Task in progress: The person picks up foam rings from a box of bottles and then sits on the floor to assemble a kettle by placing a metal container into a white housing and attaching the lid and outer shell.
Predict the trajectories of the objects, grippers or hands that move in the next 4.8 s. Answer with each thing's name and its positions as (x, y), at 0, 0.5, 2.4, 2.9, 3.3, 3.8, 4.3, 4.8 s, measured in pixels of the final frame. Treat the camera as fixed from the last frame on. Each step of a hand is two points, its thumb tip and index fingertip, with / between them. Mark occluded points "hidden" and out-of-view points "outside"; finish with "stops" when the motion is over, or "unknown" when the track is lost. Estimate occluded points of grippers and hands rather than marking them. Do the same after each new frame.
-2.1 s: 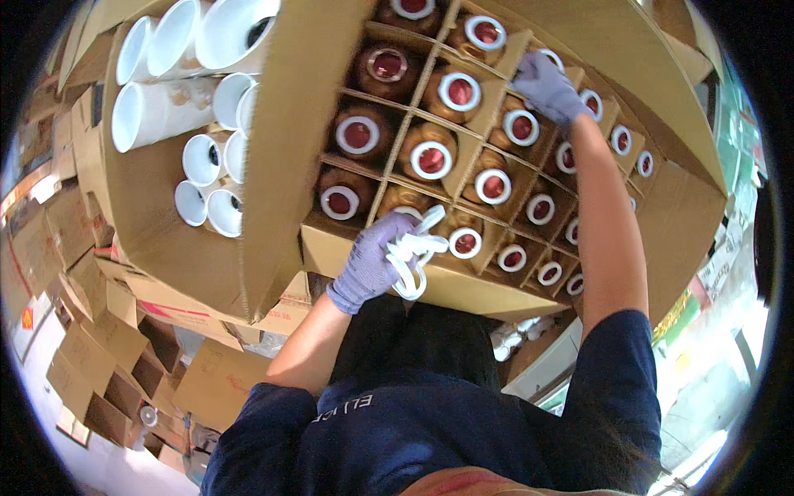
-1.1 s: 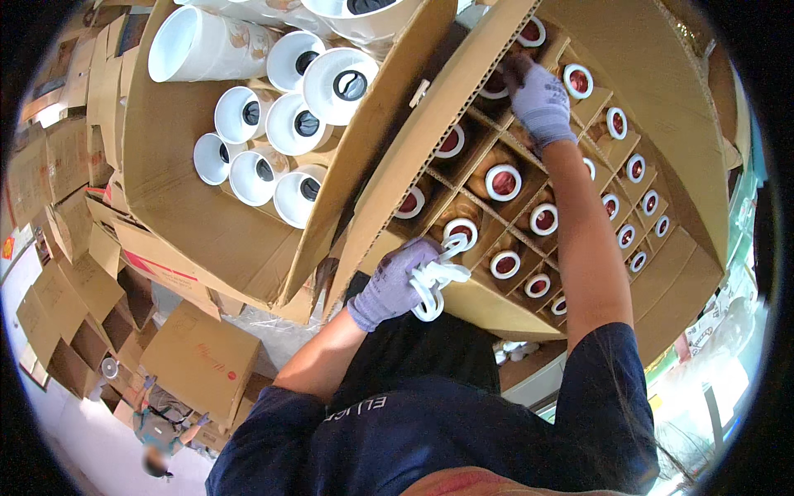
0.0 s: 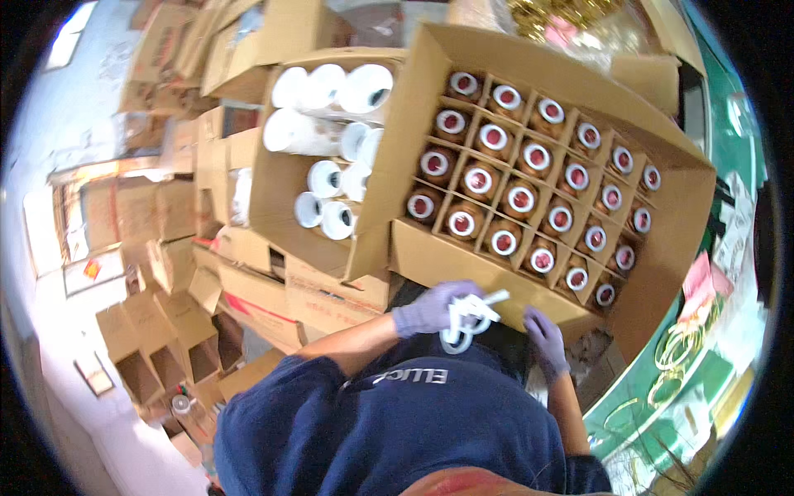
bunch of white foam rings: (469, 317) (602, 338) hidden hidden hidden hidden hidden hidden
left hand: (475, 326)/(481, 306) (598, 340)/(610, 323) unknown
right hand: (525, 322)/(526, 311) (590, 353)/(616, 306) unknown

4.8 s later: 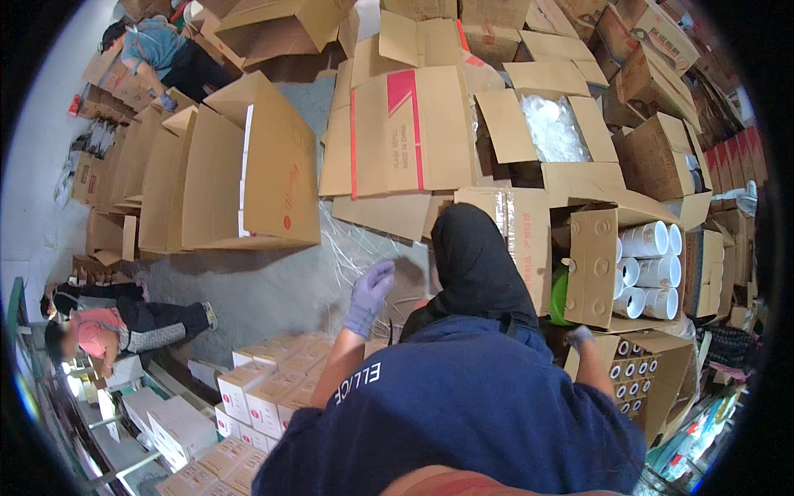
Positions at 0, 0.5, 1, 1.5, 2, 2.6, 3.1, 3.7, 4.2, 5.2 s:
cardboard box of bagged white housings: (553, 131) (553, 131) (553, 131) (553, 131) (529, 133) (555, 113) (520, 154) (512, 239) (507, 254) (522, 232)
left hand: (387, 277)/(388, 263) (314, 347)/(310, 343) (310, 210)/(307, 204) (398, 148)/(393, 147) (497, 149)/(500, 143) (500, 110)/(500, 107) (416, 185)/(427, 177) (468, 305)/(473, 306) (501, 207)/(522, 189) (434, 282)/(472, 272)
right hand: (563, 335)/(568, 338) (438, 189)/(443, 189) (492, 210)/(497, 216) (515, 174)/(520, 185) (532, 165)/(550, 182) (545, 158)/(557, 163) (510, 218)/(524, 218) (536, 320)/(542, 315) (452, 320)/(471, 314) (470, 309)/(485, 305)

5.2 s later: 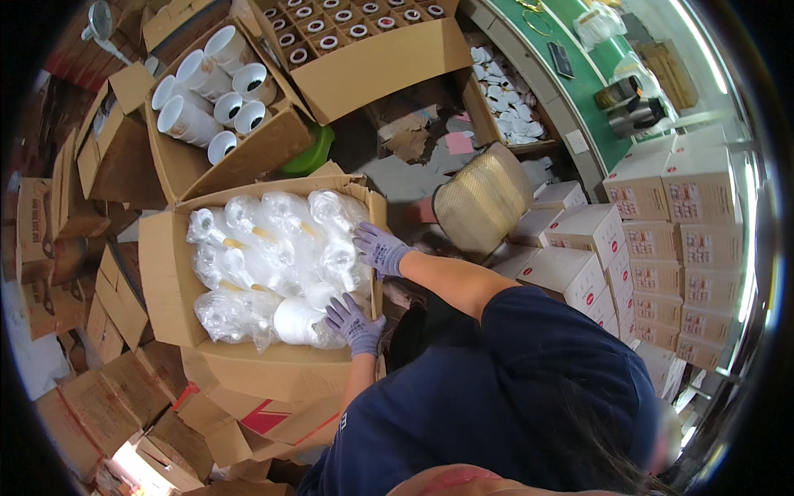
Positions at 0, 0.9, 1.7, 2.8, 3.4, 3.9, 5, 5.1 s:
woven stool: (481, 201) (497, 195) (509, 210) (510, 221) (515, 205) (517, 201) (500, 176) hidden
left hand: (382, 318)/(346, 292) (343, 265)/(314, 241) (375, 60)/(375, 26) (378, 58)/(378, 26) (378, 65)/(373, 27) (380, 60)/(373, 31) (369, 65)/(360, 39) (370, 65)/(363, 38)
right hand: (380, 267)/(364, 255) (529, 183)/(533, 191) (501, 156)/(505, 166) (510, 170)/(514, 176) (468, 189)/(457, 184) (459, 206)/(462, 207) (441, 151)/(443, 156) (444, 141)/(446, 146)

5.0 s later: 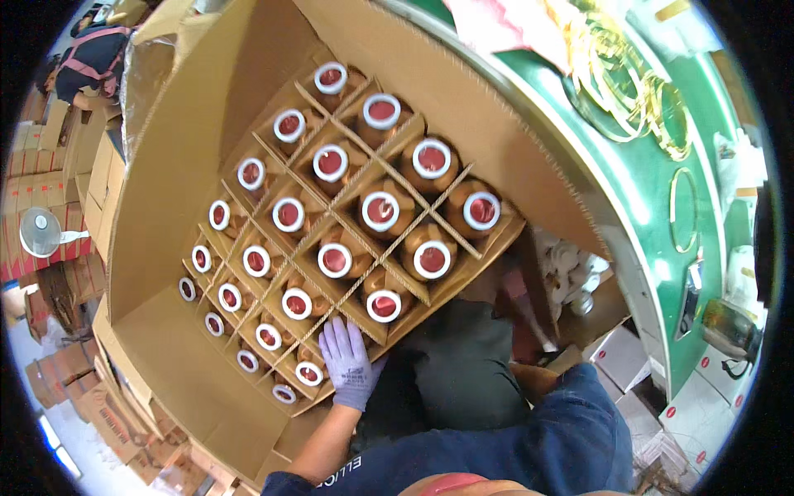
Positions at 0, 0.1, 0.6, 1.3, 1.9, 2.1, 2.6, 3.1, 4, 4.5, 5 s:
cardboard box of white outer shells: hidden hidden (249, 446) (249, 446) (249, 446) (249, 446) (249, 446) (249, 446) (238, 414) (224, 404) (238, 442)
thin gold ring: (684, 210) (684, 210) (684, 210) (709, 130) hidden hidden hidden hidden hidden hidden hidden
left hand: (383, 356)/(349, 322) (384, 353)/(352, 320) (364, 341)/(316, 323) (379, 383)/(372, 387) (424, 368)/(419, 371) (424, 358)/(419, 360) (393, 486)/(392, 487) (419, 487)/(411, 492) (289, 444)/(280, 440) (240, 432)/(229, 439) (257, 426)/(244, 428)
right hand: (498, 357)/(501, 352) (502, 340)/(505, 336) (517, 295)/(516, 289) (681, 140)/(682, 126) (648, 73)/(645, 56) (643, 43)/(647, 17) (477, 397)/(454, 400) (405, 447)/(392, 451) (345, 469)/(317, 475) (375, 432)/(358, 427) (306, 448)/(281, 453)

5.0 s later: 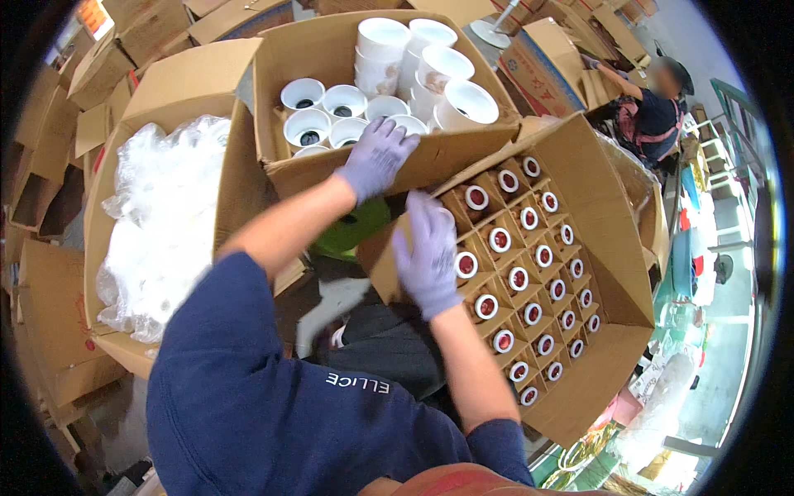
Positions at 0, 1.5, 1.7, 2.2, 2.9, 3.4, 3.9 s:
cardboard box of bagged white housings: (161, 223) (161, 223) (161, 223) (161, 223) (161, 223) (163, 246) (174, 237)
cardboard box of white outer shells: (378, 105) (378, 68) (367, 81) (356, 107) (348, 131) (357, 122) (357, 122)
left hand: (396, 152)/(405, 135) (438, 126)/(438, 121) (397, 168)/(396, 158) (312, 161)/(310, 149) (339, 241)/(339, 204) (247, 314)/(241, 298) (300, 309)/(279, 261)
right hand: (397, 233)/(406, 199) (377, 298)/(380, 283) (376, 299)/(379, 284) (376, 308)/(380, 292) (391, 328)/(395, 318) (393, 358)/(392, 347) (400, 369)/(399, 360)

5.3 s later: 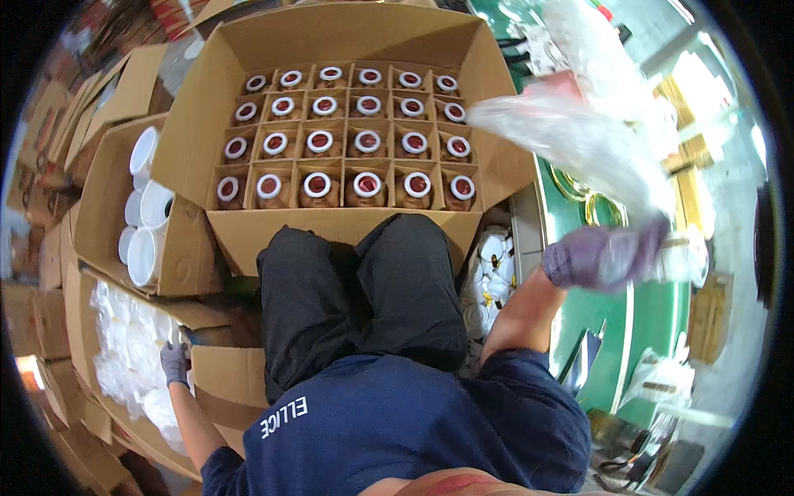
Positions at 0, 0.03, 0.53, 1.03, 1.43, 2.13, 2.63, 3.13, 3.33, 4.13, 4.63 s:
white kettle housing with spout: (161, 407) (161, 407) (76, 291) (391, 299) (372, 326) (367, 301) (362, 318) (362, 317) (358, 316) (362, 294) (355, 308)
thin gold ring: hidden hidden hidden hidden hidden (597, 211) (561, 212) (361, 311) (357, 305) (360, 294) (354, 307)
left hand: (176, 345)/(174, 347) (173, 343)/(169, 345) (77, 351)/(54, 340) (348, 339)/(350, 325) (335, 319)/(340, 284) (314, 290)/(327, 263) (308, 288)/(290, 240) (344, 356)/(330, 312) (333, 329)/(325, 284) (350, 339)/(321, 267) (324, 319)/(318, 276)
right hand: (593, 181)/(597, 169) (585, 182)/(589, 171) (470, 207)/(471, 193) (399, 286)/(397, 262) (375, 285)/(376, 268) (584, 208)/(595, 206) (546, 231)/(545, 224) (385, 356)/(388, 323) (385, 329)/(396, 282) (386, 341)/(391, 260) (385, 337)/(370, 279)

